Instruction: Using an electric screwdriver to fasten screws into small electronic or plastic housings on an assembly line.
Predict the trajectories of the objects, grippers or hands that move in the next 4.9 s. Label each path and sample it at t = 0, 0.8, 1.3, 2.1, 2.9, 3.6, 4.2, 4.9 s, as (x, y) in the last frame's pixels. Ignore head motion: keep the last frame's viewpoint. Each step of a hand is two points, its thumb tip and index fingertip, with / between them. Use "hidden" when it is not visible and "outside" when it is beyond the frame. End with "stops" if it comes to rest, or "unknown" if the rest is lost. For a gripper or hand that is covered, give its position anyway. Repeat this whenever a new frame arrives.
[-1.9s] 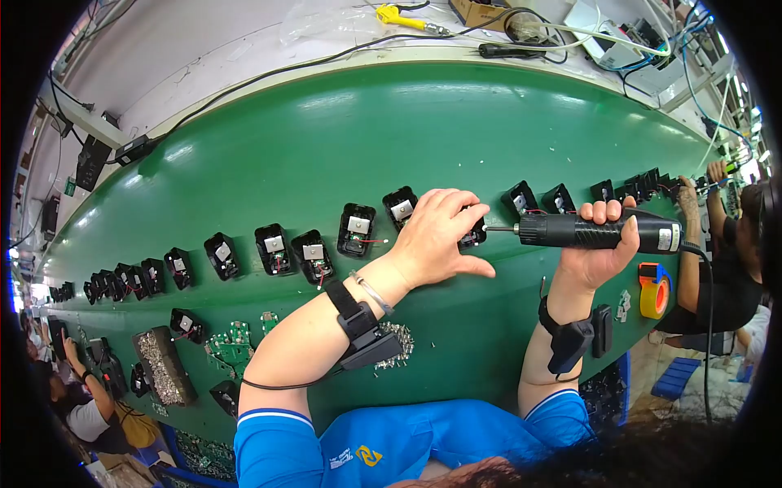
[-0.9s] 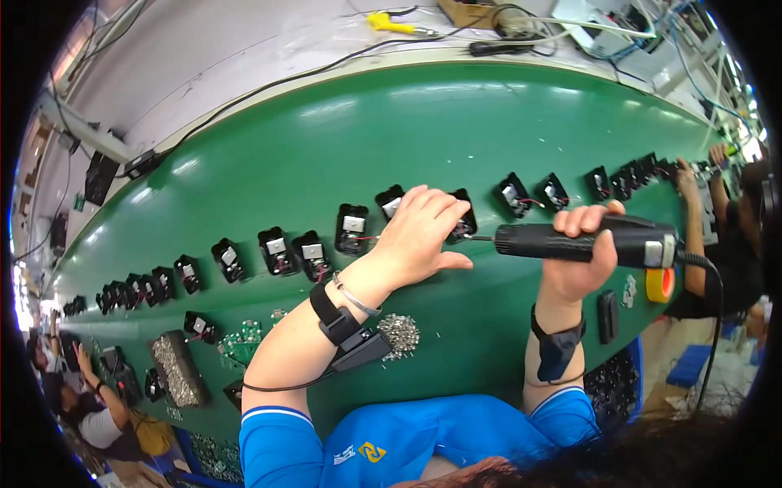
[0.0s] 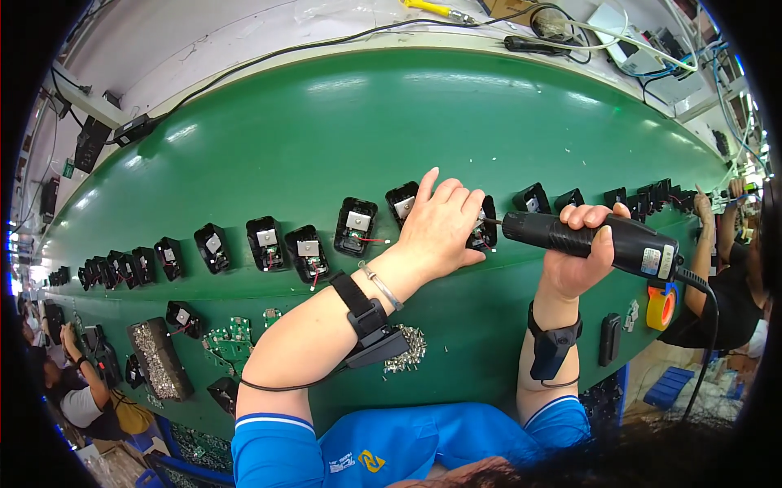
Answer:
black electric screwdriver: (589, 240) (586, 240) (586, 240) (573, 249) (619, 374) (648, 351) (652, 339) (656, 265)
black plastic housing with circuit board: (483, 226) (482, 226) (482, 226) (477, 227) (472, 210) stops
right hand: (606, 232)/(619, 204) (598, 232)/(613, 200) (599, 233)/(615, 201) (558, 234)/(582, 207) (629, 376)/(647, 341) (673, 366)/(687, 318) (675, 352)/(688, 311) (667, 263)/(678, 236)

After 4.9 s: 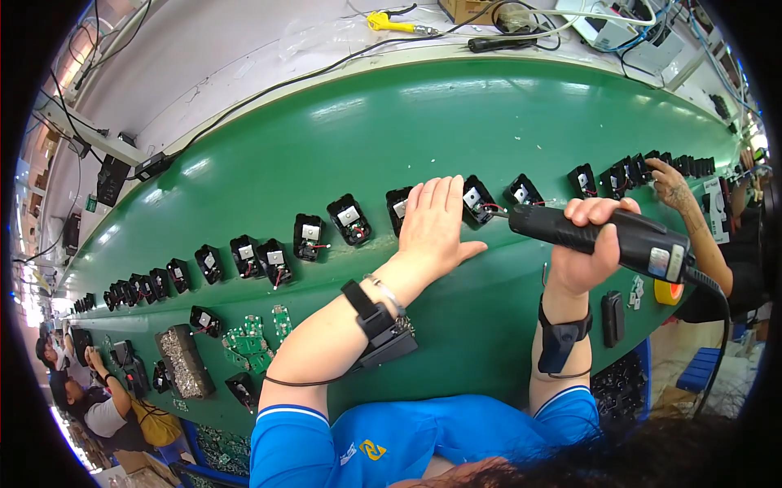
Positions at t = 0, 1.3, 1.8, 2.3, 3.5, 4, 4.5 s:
black electric screwdriver: (599, 238) (565, 229) (563, 229) (555, 235) (587, 317) (593, 315) (629, 299)
black plastic housing with circuit board: (477, 201) (474, 230) (473, 230) (472, 231) (453, 198) stops
left hand: (479, 240)/(459, 177) (474, 256)/(471, 202) (473, 257)/(472, 203) (473, 258)/(471, 205) (432, 319)/(431, 316) (443, 339)/(447, 333) (489, 283)/(496, 279)
right hand: (612, 233)/(626, 199) (569, 226)/(583, 192) (564, 228)/(576, 194) (533, 232)/(551, 208) (600, 325)/(613, 279) (601, 324)/(614, 279) (668, 310)/(672, 263)

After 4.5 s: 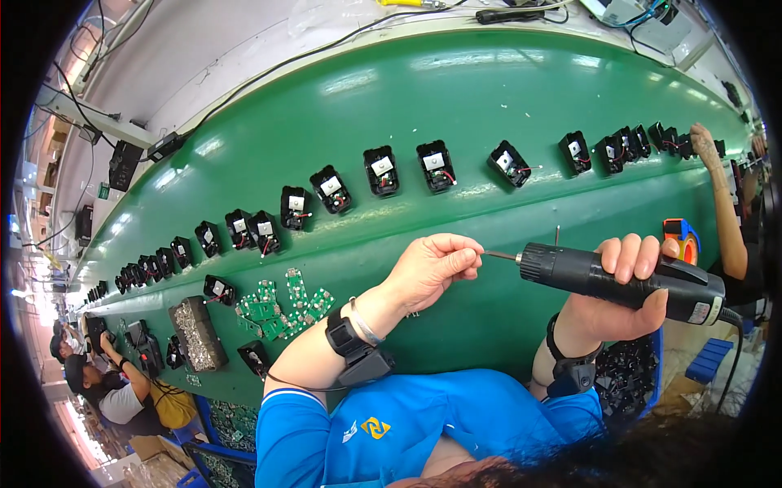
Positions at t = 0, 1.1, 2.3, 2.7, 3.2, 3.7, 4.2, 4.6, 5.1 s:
black electric screwdriver: (617, 279) (642, 259) (592, 188) (589, 190) (579, 189) (632, 213) (631, 273) (636, 282) (645, 275)
black plastic housing with circuit board: (510, 163) (510, 163) (499, 186) (498, 186) (496, 185) (489, 152) (479, 144) stops
left hand: (467, 254)/(476, 250) (495, 195)/(489, 177) (498, 215)/(499, 147) (496, 216)/(498, 148) (494, 215)/(495, 148) (484, 180)/(488, 134) (458, 294)/(460, 283) (461, 286)/(462, 280) (493, 255)/(501, 253)
right hand: (662, 297)/(670, 242) (674, 275)/(687, 228) (600, 183)/(611, 154) (593, 184)/(605, 154) (561, 183)/(580, 159) (651, 213)/(661, 181) (647, 276)/(657, 236) (645, 286)/(658, 246) (681, 297)/(686, 241)

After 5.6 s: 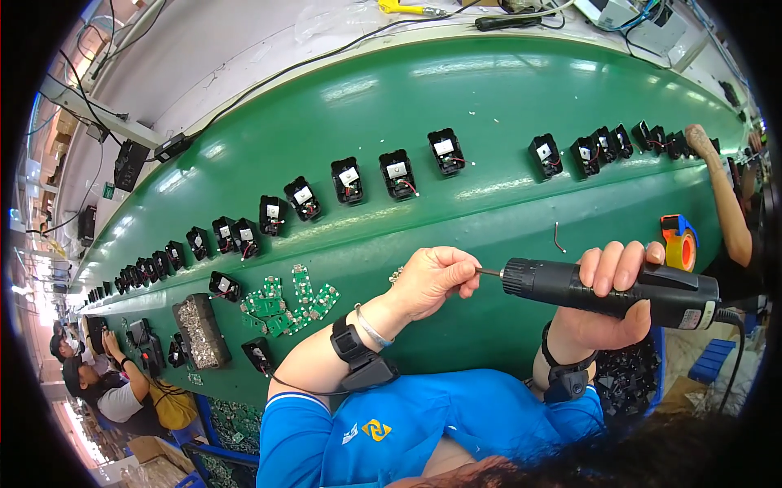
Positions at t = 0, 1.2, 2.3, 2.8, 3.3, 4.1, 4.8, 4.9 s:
black electric screwdriver: (608, 289) (662, 214) (615, 186) (612, 185) (605, 185) (631, 262) (651, 290) (648, 288)
black plastic housing with circuit board: (546, 157) (552, 157) (527, 182) (527, 181) (525, 180) (500, 143) stops
left hand: (470, 263)/(477, 267) (541, 193)/(537, 135) (520, 211)/(526, 147) (521, 211)/(526, 148) (521, 209)/(522, 147) (460, 281)/(464, 266) (504, 264)/(510, 263) (504, 263)/(511, 265)
right hand: (646, 310)/(658, 248) (676, 212)/(687, 189) (614, 175)/(627, 152) (606, 175)/(624, 153) (581, 170)/(604, 156) (641, 266)/(651, 225) (682, 306)/(691, 253) (682, 308)/(691, 253)

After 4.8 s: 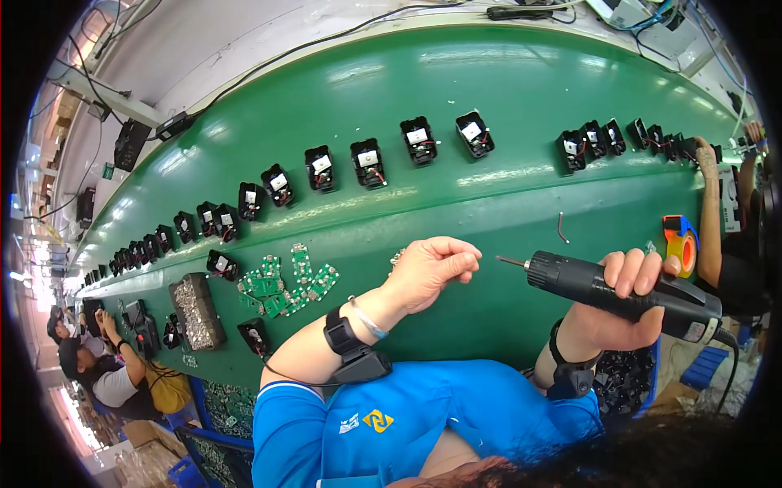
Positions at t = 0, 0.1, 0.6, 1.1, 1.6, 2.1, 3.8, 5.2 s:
black electric screwdriver: (622, 293) (617, 291) (610, 287) (608, 276) (668, 274) (678, 249) (601, 248) (602, 251)
black plastic housing with circuit board: (572, 151) (572, 151) (572, 151) (572, 151) (572, 151) (568, 153) (504, 239) (509, 131)
left hand: (469, 257)/(475, 256) (467, 256)/(476, 258) (491, 263)/(496, 274) (500, 255)/(504, 264) (528, 204)/(526, 173) (564, 176)/(569, 123) (501, 268)/(506, 197) (464, 268)/(454, 230)
right hand: (656, 313)/(670, 256) (655, 317)/(670, 255) (654, 307)/(658, 251) (651, 291)/(651, 242) (691, 286)/(702, 254) (695, 257)/(705, 234) (609, 253)/(622, 215) (684, 289)/(693, 249)

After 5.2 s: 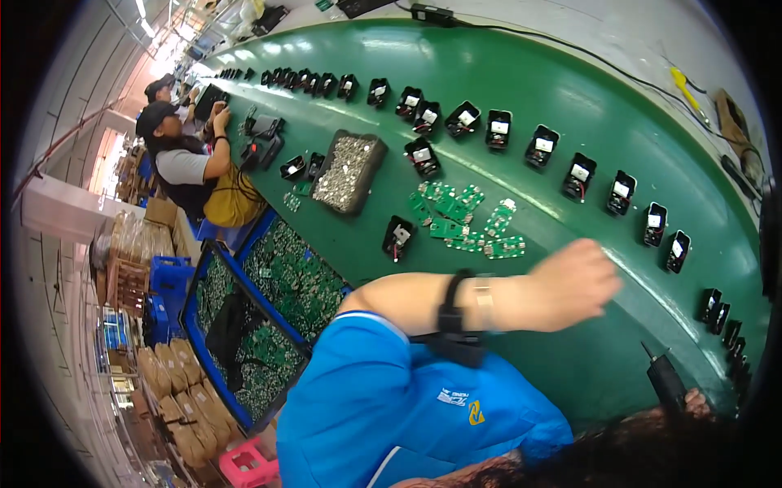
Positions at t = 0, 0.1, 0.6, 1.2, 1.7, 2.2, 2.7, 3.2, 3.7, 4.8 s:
black electric screwdriver: (667, 384) (664, 381) (663, 396) (669, 420) (669, 431) (669, 421) (670, 426) (684, 420) (687, 419) (698, 403)
black plastic housing with circuit board: (398, 237) (398, 237) (401, 241) (577, 303) (643, 318) (643, 318) (643, 318) (643, 318) (643, 318) (647, 332)
left hand: (593, 316)/(613, 283) (513, 297)/(528, 259) (396, 260)/(410, 213) (553, 317)/(593, 278) (596, 324)/(636, 288) (532, 324)/(545, 323) (550, 326)/(561, 323) (617, 326)/(617, 337) (622, 334)/(620, 345) (630, 347)/(668, 312)
right hand: (683, 456)/(707, 434) (692, 427)/(714, 408) (682, 429)/(706, 400) (677, 439)/(704, 412) (675, 452)/(698, 430) (679, 442)/(702, 415) (679, 450)/(704, 422) unknown

